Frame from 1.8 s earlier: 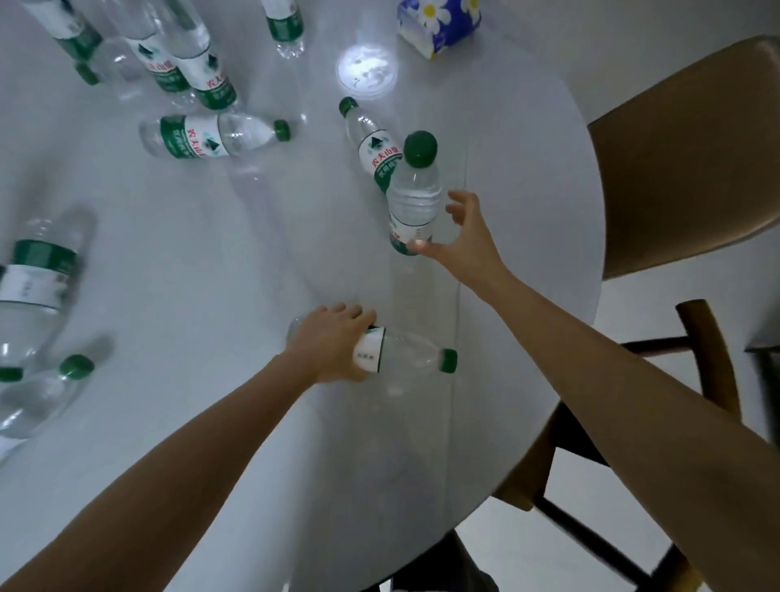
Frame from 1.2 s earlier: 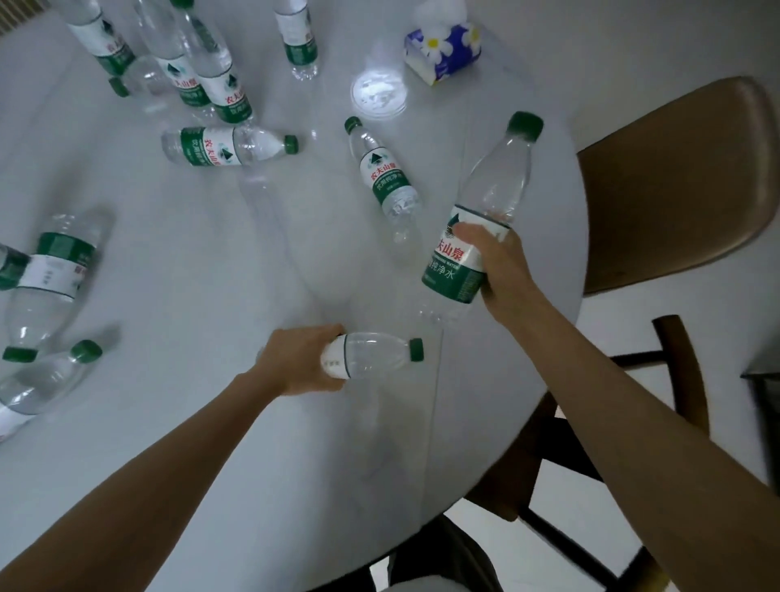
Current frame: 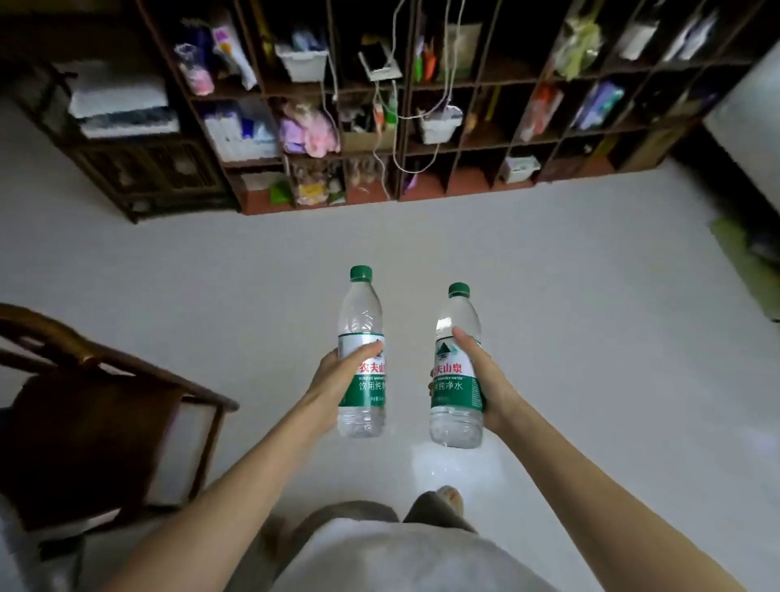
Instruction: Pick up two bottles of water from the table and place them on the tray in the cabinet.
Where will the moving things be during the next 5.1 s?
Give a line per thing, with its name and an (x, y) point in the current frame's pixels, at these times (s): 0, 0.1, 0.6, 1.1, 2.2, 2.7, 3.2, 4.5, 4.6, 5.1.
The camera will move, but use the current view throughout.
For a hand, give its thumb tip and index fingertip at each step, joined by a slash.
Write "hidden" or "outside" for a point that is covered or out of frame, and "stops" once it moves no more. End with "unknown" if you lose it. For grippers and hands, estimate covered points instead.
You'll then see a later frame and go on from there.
clear water bottle with green cap: (361, 356) (444, 348) (599, 246) (676, 126) outside outside outside outside outside outside
clear water bottle with green cap: (456, 369) (536, 365) (675, 270) (732, 146) outside outside outside outside stops
left hand: (381, 349)/(379, 356) (466, 342)/(458, 348) (621, 245)/(598, 262) (700, 115)/(674, 144) outside outside outside outside outside outside
right hand: (442, 334)/(435, 360) (528, 329)/(510, 354) (674, 245)/(644, 270) (736, 131)/(705, 152) outside outside outside outside outside outside

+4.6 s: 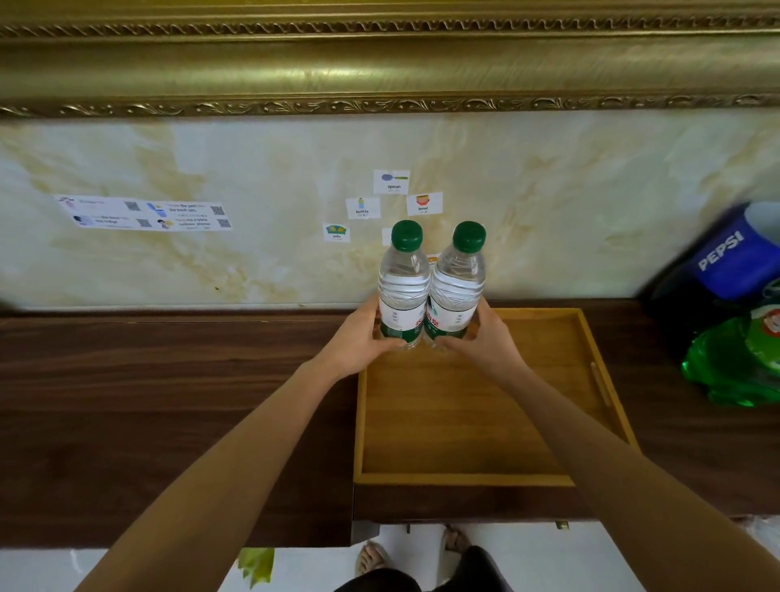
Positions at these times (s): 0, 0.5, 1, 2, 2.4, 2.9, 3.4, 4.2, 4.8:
left hand: (409, 343)/(401, 290) (378, 334)/(357, 306) outside unknown
right hand: (433, 342)/(454, 295) (488, 328)/(499, 301) (298, 565)/(282, 543) unknown

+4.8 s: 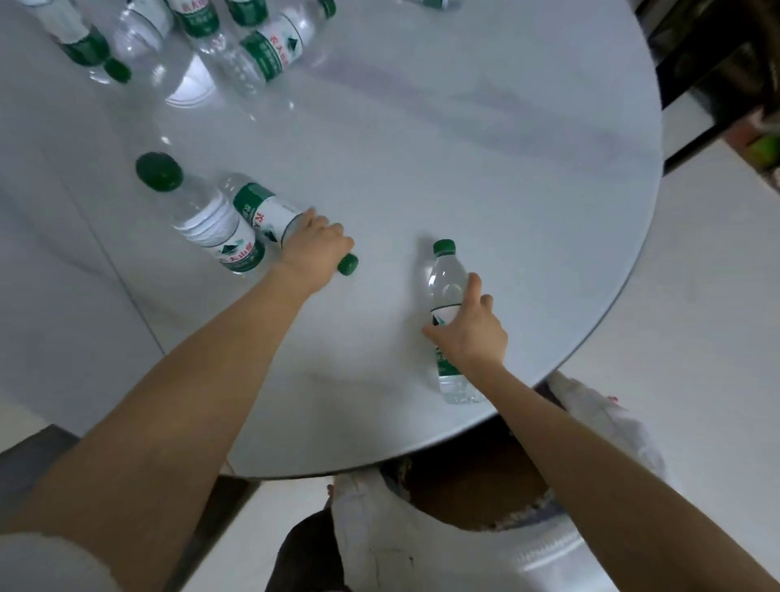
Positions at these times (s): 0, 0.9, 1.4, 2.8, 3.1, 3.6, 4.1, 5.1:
clear water bottle with green cap: (452, 321) (476, 340) (535, 405) outside outside outside outside outside
clear water bottle with green cap: (283, 221) (374, 289) (412, 343) outside outside outside outside outside
left hand: (321, 256)/(336, 245) (386, 318)/(361, 284) (431, 362)/(398, 332) outside outside outside outside outside
right hand: (429, 326)/(468, 282) (458, 339)/(507, 311) (508, 401)/(564, 384) outside outside outside outside outside

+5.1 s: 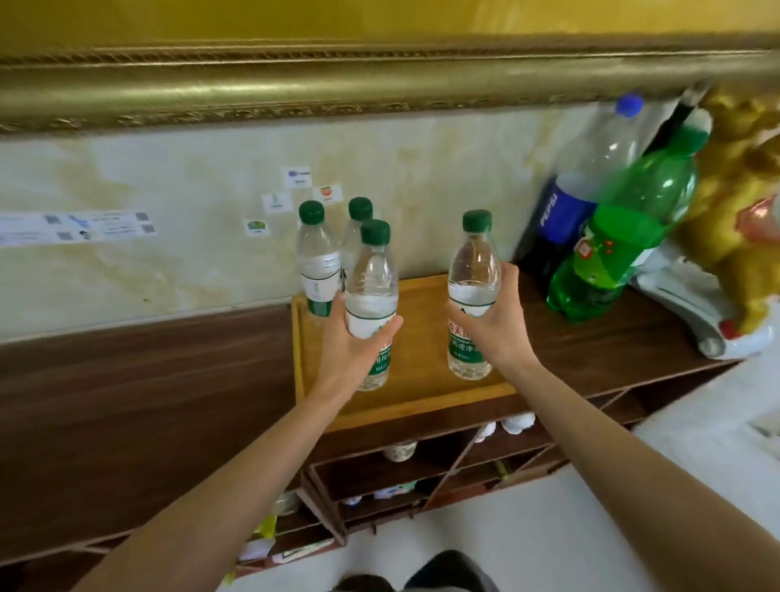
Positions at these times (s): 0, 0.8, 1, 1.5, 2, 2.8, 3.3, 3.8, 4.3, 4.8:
clear water bottle with green cap: (472, 297) (480, 266) (477, 268) (478, 265) (479, 265) (474, 263) (443, 245) (441, 246) (448, 247) hidden
clear water bottle with green cap: (370, 308) (408, 291) (415, 282) (411, 263) (402, 254) (403, 253) (403, 253) (403, 253) (403, 253) hidden
left hand: (402, 320)/(374, 288) (430, 326)/(400, 292) (432, 318)/(399, 289) (426, 299)/(395, 285) (418, 289)/(389, 284) (420, 348)/(390, 322) (421, 347)/(390, 324) (421, 348)/(391, 325) (369, 350)/(348, 339) outside
right hand: (446, 307)/(482, 265) (456, 307)/(471, 270) (455, 314)/(474, 274) (460, 312)/(476, 277) (461, 312)/(476, 278) (460, 316)/(471, 284) (429, 297)/(445, 272) (429, 300)/(443, 273) (399, 334)/(390, 325) outside

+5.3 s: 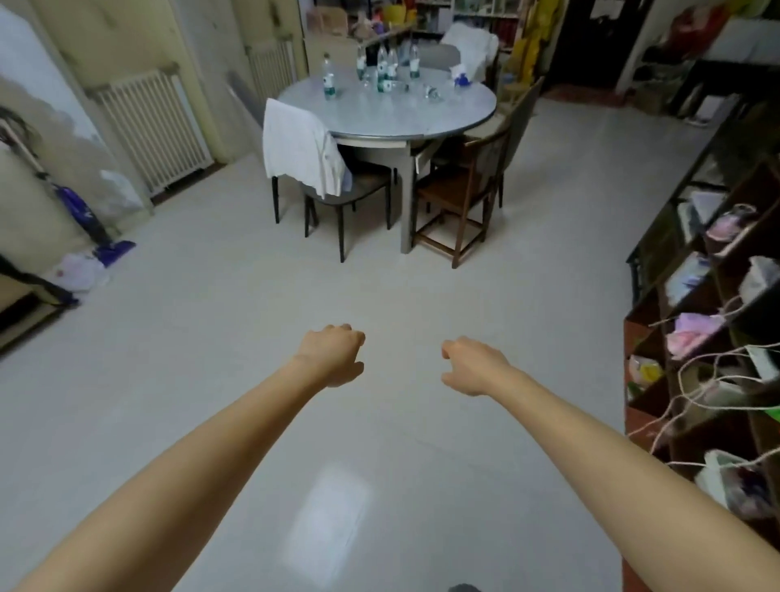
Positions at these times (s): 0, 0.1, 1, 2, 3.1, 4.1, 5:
clear water bottle with green cap: (329, 78) (329, 78) (329, 78) (329, 78) (329, 77) (236, 38) (286, 40)
left hand: (360, 358)/(354, 342) (339, 330)/(334, 316) (222, 154)/(220, 150) (232, 78)/(233, 75) (288, 80)/(292, 80) (209, 50)/(211, 50) (281, 51)/(286, 52)
right hand: (449, 367)/(447, 352) (421, 334)/(420, 323) (270, 149)/(273, 144) (259, 82)/(263, 79) (319, 73)/(329, 75) (229, 36)/(235, 32) (281, 36)/(288, 36)

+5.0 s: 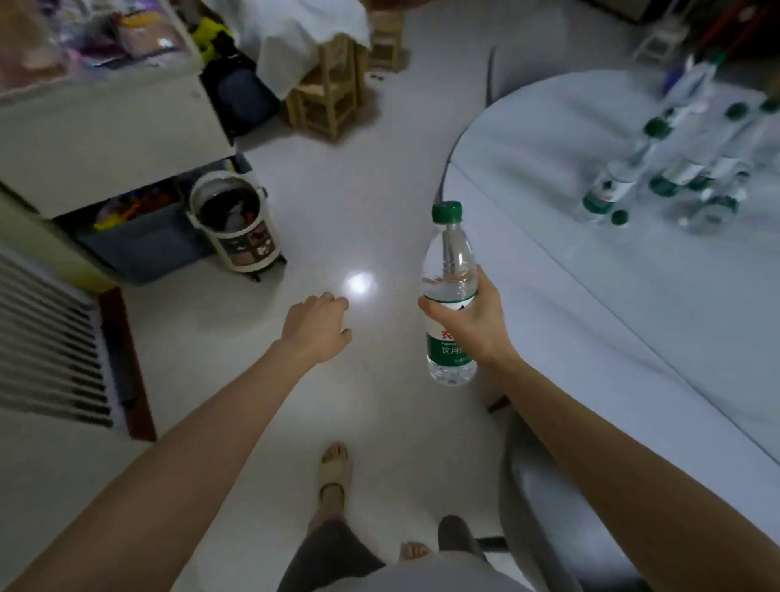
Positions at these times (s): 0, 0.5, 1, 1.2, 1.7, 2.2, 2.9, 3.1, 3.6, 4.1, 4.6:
clear water bottle with green cap: (450, 297) (555, 245) (661, 218) (666, 214) (655, 212) (643, 220) (460, 463) outside outside hidden hidden
clear water bottle with green cap: (622, 175) (622, 175) (622, 175) (624, 174) (620, 179) (605, 179) (527, 370) (443, 529) outside hidden hidden
left hand: (349, 323)/(341, 305) (459, 206)/(465, 190) (590, 180)/(590, 152) (623, 185)/(617, 164) (624, 186)/(636, 173) (611, 183)/(626, 180) (520, 389)/(544, 394) (419, 559)/(442, 567) outside unknown
right hand: (419, 301)/(442, 277) (530, 231)/(561, 230) (643, 201)/(667, 209) (648, 196)/(671, 208) (642, 194)/(667, 203) (634, 200)/(655, 213) (479, 429)/(485, 467) outside outside unknown

